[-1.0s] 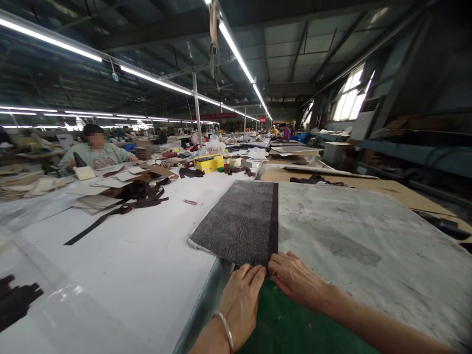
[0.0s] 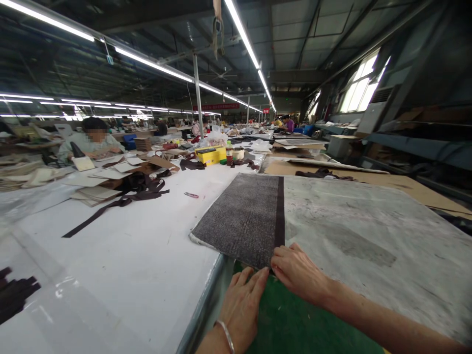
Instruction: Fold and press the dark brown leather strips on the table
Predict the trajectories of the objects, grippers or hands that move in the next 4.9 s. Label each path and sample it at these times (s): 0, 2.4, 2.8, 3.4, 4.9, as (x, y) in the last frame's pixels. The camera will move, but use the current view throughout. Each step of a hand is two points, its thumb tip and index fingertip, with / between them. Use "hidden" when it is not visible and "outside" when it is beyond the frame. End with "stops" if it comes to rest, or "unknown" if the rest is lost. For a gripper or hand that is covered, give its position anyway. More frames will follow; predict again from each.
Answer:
dark brown leather strip: (280, 216) (306, 111) (248, 161) outside hidden
left hand: (252, 300)/(268, 269) (258, 279)/(267, 271) (241, 273)/(241, 252) outside unknown
right hand: (276, 265)/(279, 275) (324, 48)/(318, 54) (235, 157)/(240, 160) unknown

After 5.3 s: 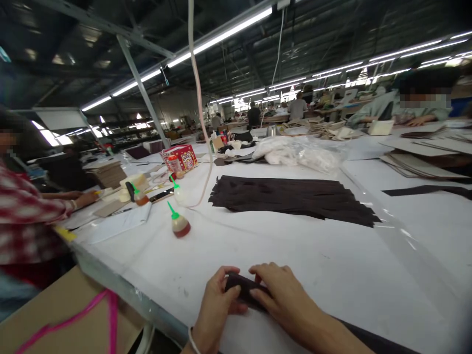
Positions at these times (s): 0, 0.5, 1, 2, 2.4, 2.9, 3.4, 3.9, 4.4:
dark brown leather strip: (350, 332) (315, 319) (302, 313) (298, 311) (296, 310) (315, 319) (333, 322) (350, 329) (385, 344)
left hand: (241, 285)/(238, 272) (228, 309)/(240, 301) (223, 310)/(229, 294) (216, 308)/(225, 292) (212, 309)/(222, 294) (225, 293)/(238, 283) (227, 299)/(243, 286) (226, 303)/(250, 291) (227, 298)/(252, 293)
right hand: (259, 289)/(248, 276) (250, 293)/(244, 291) (245, 290)/(235, 292) (246, 302)/(229, 289) (251, 303)/(223, 285) (255, 298)/(238, 287) (262, 302)/(252, 302) (277, 309)/(267, 312) (303, 320)/(296, 326)

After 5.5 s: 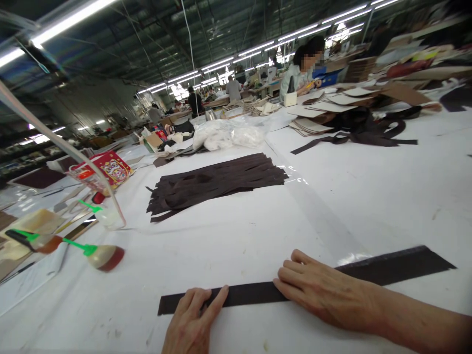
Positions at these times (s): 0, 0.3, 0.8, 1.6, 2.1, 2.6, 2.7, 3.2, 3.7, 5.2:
dark brown leather strip: (295, 288) (288, 291) (297, 291) (321, 291) (312, 293) (319, 294) (320, 294) (322, 293) (328, 294) (350, 293)
left hand: (201, 311)/(225, 286) (207, 303)/(228, 286) (272, 304)/(288, 283) (296, 289)/(319, 279) (355, 306)/(382, 283) (363, 299)/(398, 289) (364, 299)/(410, 291) (369, 300)/(415, 295) (373, 298)/(410, 283) (442, 290)/outside
right hand: (292, 287)/(294, 299) (307, 287)/(310, 301) (320, 288)/(320, 295) (408, 290)/(383, 286) (444, 294)/(416, 285) outside/(442, 280) outside/(443, 281) outside outside outside

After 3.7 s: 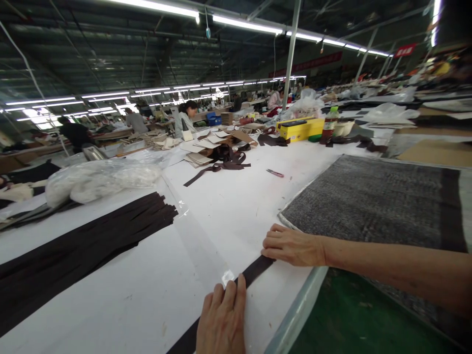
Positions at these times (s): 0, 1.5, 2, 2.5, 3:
dark brown leather strip: (190, 340) (206, 322) (207, 324) outside outside
left hand: (228, 307)/(243, 276) (252, 272)/(265, 264) (258, 280)/(267, 261) (212, 308)/(232, 285) (216, 316)/(233, 290)
right hand: (272, 253)/(267, 258) (278, 255)/(266, 255) (286, 258)/(263, 256) (292, 246)/(268, 246) (259, 318)/(236, 277)

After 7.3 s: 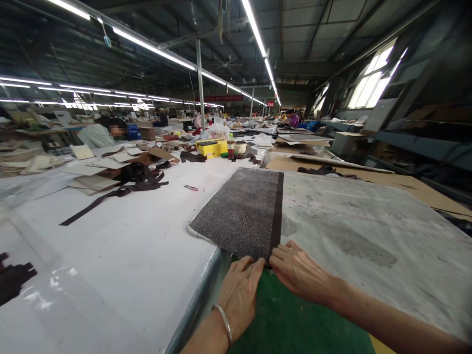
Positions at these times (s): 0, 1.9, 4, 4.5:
dark brown leather strip: (277, 213) (209, 197) hidden hidden
left hand: (251, 283)/(265, 259) (188, 263)/(198, 257) unknown
right hand: (278, 267)/(278, 273) (192, 185)/(193, 195) unknown

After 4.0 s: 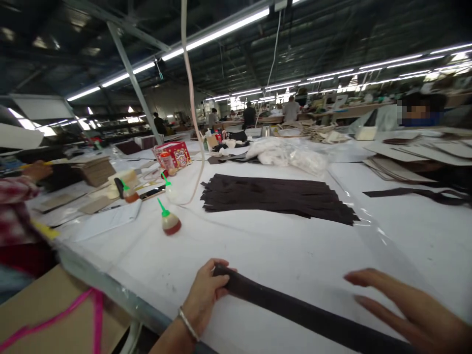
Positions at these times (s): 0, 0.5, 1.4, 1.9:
dark brown leather strip: (317, 320) (287, 304) (280, 299) (280, 300)
left hand: (232, 276)/(228, 264) (204, 278)/(206, 263) (203, 301)/(212, 283) (203, 300)/(212, 283)

